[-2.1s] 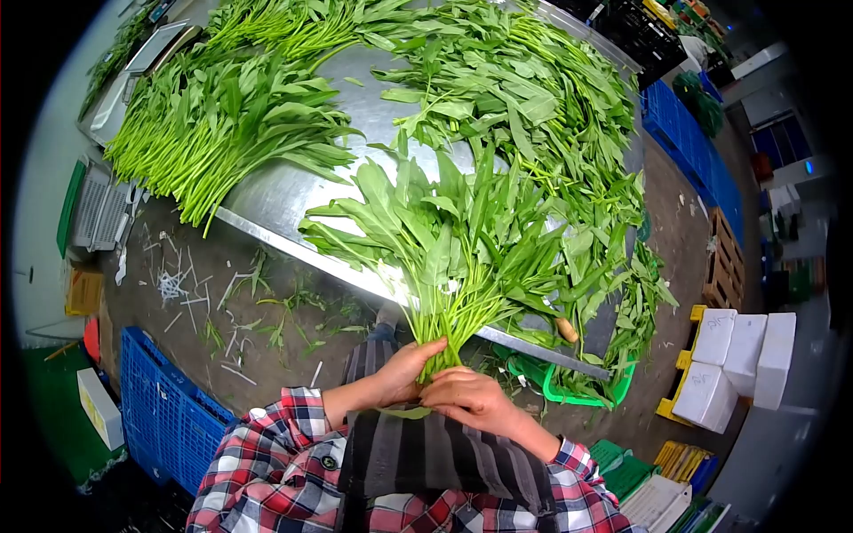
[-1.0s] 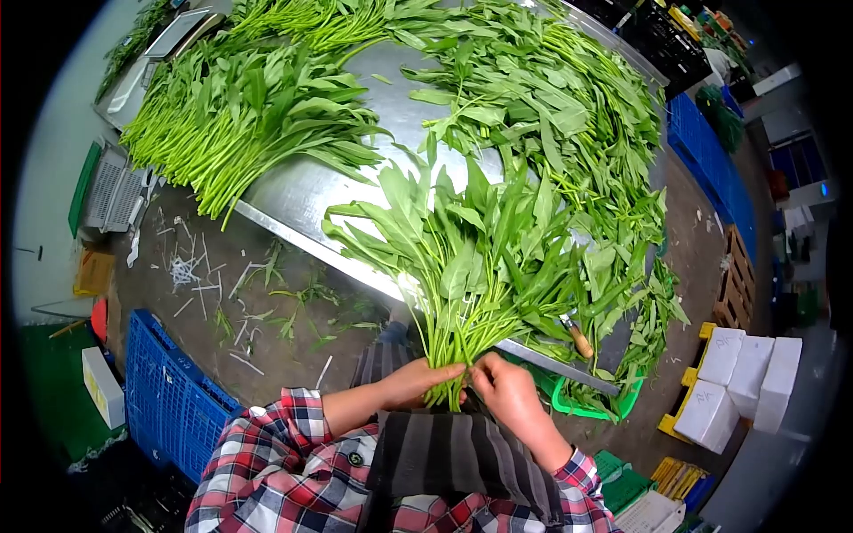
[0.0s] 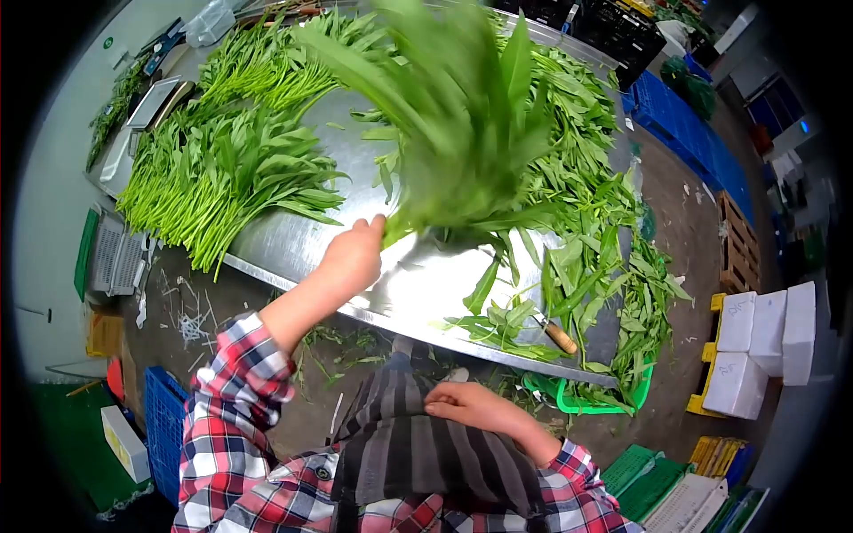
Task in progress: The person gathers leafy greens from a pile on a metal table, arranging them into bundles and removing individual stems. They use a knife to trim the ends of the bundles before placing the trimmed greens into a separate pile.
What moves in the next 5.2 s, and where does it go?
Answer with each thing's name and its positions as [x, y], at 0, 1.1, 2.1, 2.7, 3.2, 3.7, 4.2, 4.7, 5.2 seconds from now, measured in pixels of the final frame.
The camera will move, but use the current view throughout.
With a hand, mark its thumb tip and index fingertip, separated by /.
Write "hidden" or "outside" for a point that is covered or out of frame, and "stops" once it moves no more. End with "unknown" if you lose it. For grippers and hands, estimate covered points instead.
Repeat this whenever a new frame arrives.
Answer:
bunch of leafy greens with thin stems: [446, 140] [464, 300] [463, 306] [464, 294] [466, 299] [482, 289] [482, 275] [263, 28] [287, 202]
left hand: [378, 265]/[379, 253] [452, 398]/[451, 386] [462, 411]/[468, 400] [470, 405]/[471, 381] [487, 381]/[483, 398] [503, 393]/[500, 392] [432, 368]/[444, 358] [225, 111]/[233, 90] [236, 266]/[232, 258]
right hand: [433, 407]/[430, 401] [452, 363]/[430, 358] [470, 377]/[468, 380] [461, 356]/[470, 349] [495, 405]/[496, 402] [540, 397]/[543, 385] [483, 349]/[478, 347] [416, 284]/[415, 281] [415, 299]/[411, 286]

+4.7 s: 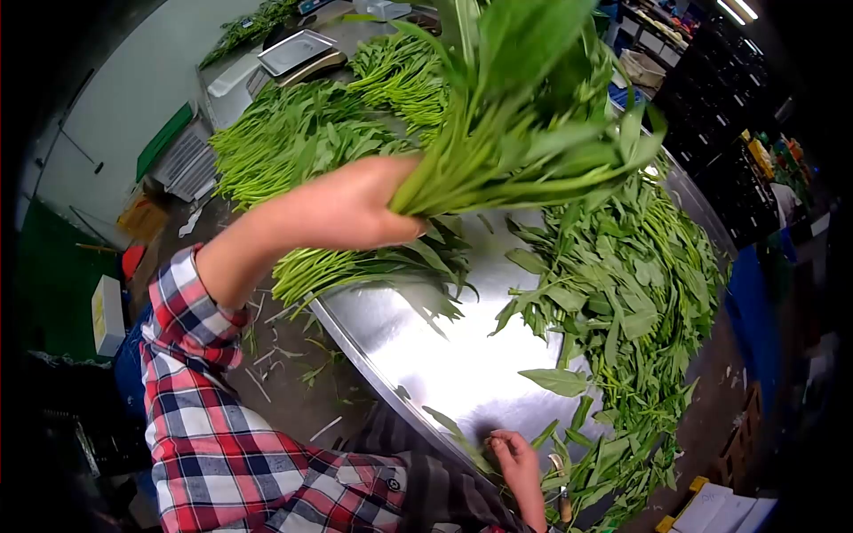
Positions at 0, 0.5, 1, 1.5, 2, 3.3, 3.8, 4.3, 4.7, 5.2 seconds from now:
bunch of leafy greens with thin stems: [513, 133] [406, 286] [415, 296] [395, 262] stops
bunch of leafy greens with thick stems: hidden hidden [669, 247] [669, 247] [665, 241] [704, 317] [718, 363] [748, 396] [669, 447] [588, 449]
left hand: [418, 240]/[435, 202] [320, 315]/[319, 305] [377, 348]/[395, 286] [362, 272]/[371, 226] [400, 317]/[410, 269] [699, 347]/[693, 315] [709, 334]/[716, 320] [720, 425]/[739, 390] [634, 468]/[651, 452] [563, 464]/[570, 456]
right hand: [494, 444]/[493, 438] [486, 454]/[487, 440] [563, 465]/[577, 451] [665, 340]/[683, 322] [675, 277]/[693, 250] [718, 305]/[708, 305] [719, 362]/[736, 344] [757, 400]/[765, 382] [678, 431]/[720, 396] [597, 429]/[649, 404]

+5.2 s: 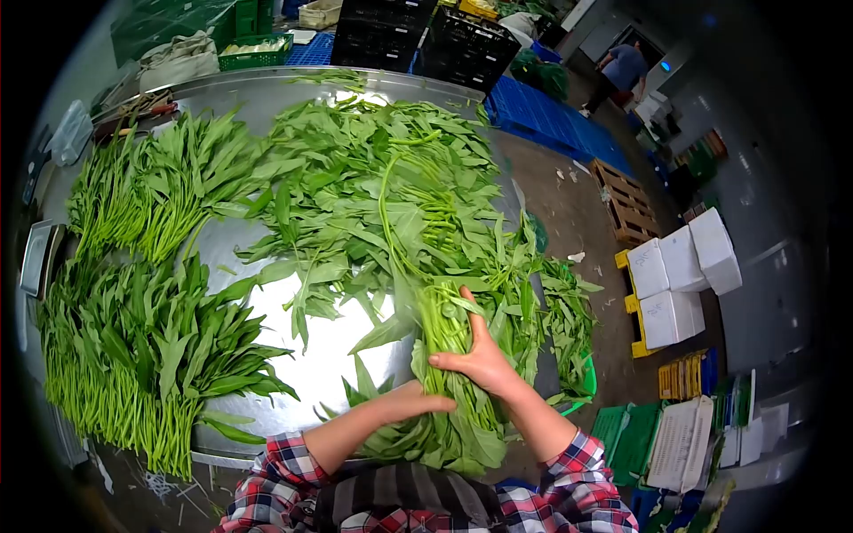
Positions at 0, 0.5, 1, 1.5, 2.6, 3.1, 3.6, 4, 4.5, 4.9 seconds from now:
bunch of leafy greens with thick stems: [446, 373] [363, 341] [342, 323] [369, 353] [256, 366] [422, 360] [464, 323] [453, 331] [457, 332] [506, 345]
knife with wooden handle: hidden hidden hidden hidden hidden [578, 322] [556, 355] [517, 329] [542, 359] [541, 363]
single long curved green stem: [385, 220] [382, 212] [381, 220] [376, 279] hidden hidden hidden hidden hidden hidden
heap of loose leaf scraps: [513, 320] [513, 320] [513, 320] [513, 320] [523, 326] [575, 312] [560, 312] stops
left hand: [447, 398]/[452, 381] [370, 341]/[380, 310] [315, 312]/[369, 295] [334, 338]/[388, 314] [231, 374]/[264, 338] [476, 357]/[455, 332] [485, 346]/[466, 333] [480, 331]/[473, 328] [489, 349]/[477, 338] [521, 360]/[510, 335]
right hand: [430, 356]/[466, 288] [391, 231]/[411, 222] [384, 240]/[398, 236] [440, 344]/[442, 340] [471, 361]/[473, 354] [570, 333]/[575, 330] [557, 360]/[557, 351] [517, 341]/[522, 335] [540, 369]/[544, 362] [539, 368]/[542, 349]

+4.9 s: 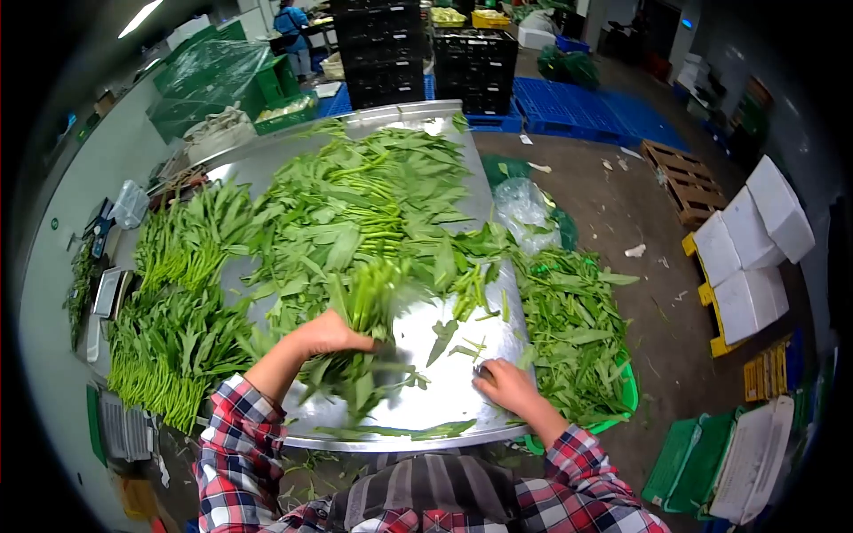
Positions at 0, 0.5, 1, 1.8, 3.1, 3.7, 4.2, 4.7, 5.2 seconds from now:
bunch of leafy greens with thick stems: [357, 333] [412, 283] [443, 305] [345, 355] [316, 325] [313, 323] [296, 327] [303, 326] [334, 327]
knife with wooden handle: [477, 369] [452, 399] stops
handful of loose green leaves: hidden hidden hidden hidden [509, 269] [531, 294] [495, 286] [511, 258] [432, 252]
left hand: [378, 351]/[381, 328] [457, 312]/[439, 276] [426, 375]/[413, 315] [311, 362]/[338, 342] [254, 325]/[298, 322] [241, 321]/[272, 301] [244, 326]/[280, 312] [254, 319]/[303, 314] [276, 325]/[318, 299]
right hand: [478, 374]/[484, 353] [394, 349]/[405, 297] [444, 323]/[435, 301] [473, 350]/[473, 339] [492, 287]/[478, 288] [480, 329]/[476, 314] [460, 313]/[460, 303] [495, 270]/[484, 268] [444, 264]/[441, 262]

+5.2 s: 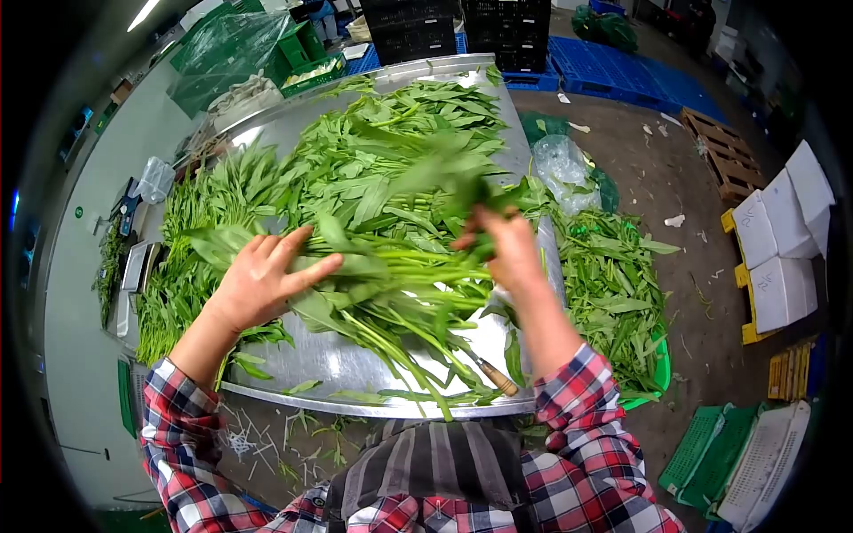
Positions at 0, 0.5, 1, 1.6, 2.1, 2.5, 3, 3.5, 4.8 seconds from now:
bunch of leafy greens with thick stems: [353, 282] [341, 269] [327, 280] [306, 355] [334, 400] [276, 370] [299, 370] [294, 365] [356, 394]
handful of loose green leaves: [460, 193] [403, 234] [538, 204] [543, 205] [465, 261] [465, 261] [465, 261] [465, 261] hidden
left hand: [292, 282]/[335, 252] [285, 273]/[320, 226] [267, 298]/[297, 242] [296, 368]/[305, 348] [318, 426]/[325, 419] [313, 452]/[319, 443] [305, 426]/[310, 416] [305, 450]/[310, 440] [304, 436]/[305, 434]
right hand: [477, 215]/[474, 212] [423, 279]/[424, 257] [512, 236]/[509, 237] [514, 270]/[521, 245] [415, 347]/[430, 334] [423, 259]/[417, 261] [392, 370]/[381, 371] [393, 388]/[376, 346] [484, 293]/[492, 288]

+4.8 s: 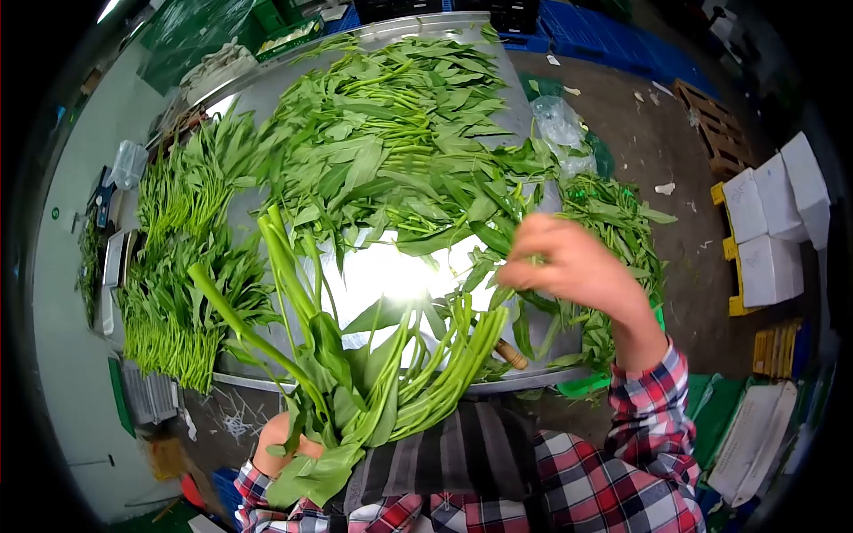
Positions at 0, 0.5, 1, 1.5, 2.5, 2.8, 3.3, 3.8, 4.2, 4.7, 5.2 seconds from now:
bunch of leafy greens with thick stems: [367, 386] [363, 391] [365, 395] [377, 389] [304, 424] [293, 408] [292, 421] [323, 437] [337, 458] [341, 468] [330, 471]
single leafy green stalk: hidden hidden hidden hidden [307, 366] [361, 142] hidden hidden hidden hidden hidden
left hand: [315, 440]/[316, 437] [319, 455]/[322, 445] [314, 459]/[330, 434] [331, 458]/[367, 422] [287, 455]/[327, 438] [252, 434]/[295, 420] [248, 450]/[301, 426] [282, 473]/[322, 452] [299, 497]/[340, 466] [311, 508]/[352, 463] [298, 509]/[337, 460]
right hand: [513, 274]/[517, 266] [496, 260]/[490, 258] [471, 302]/[459, 284] [454, 266]/[441, 229] [319, 377]/[316, 360] [449, 211]/[455, 177] [282, 364]/[284, 357] [502, 270]/[491, 251] [416, 429]/[405, 416] [491, 400]/[501, 372] [420, 464]/[417, 449]

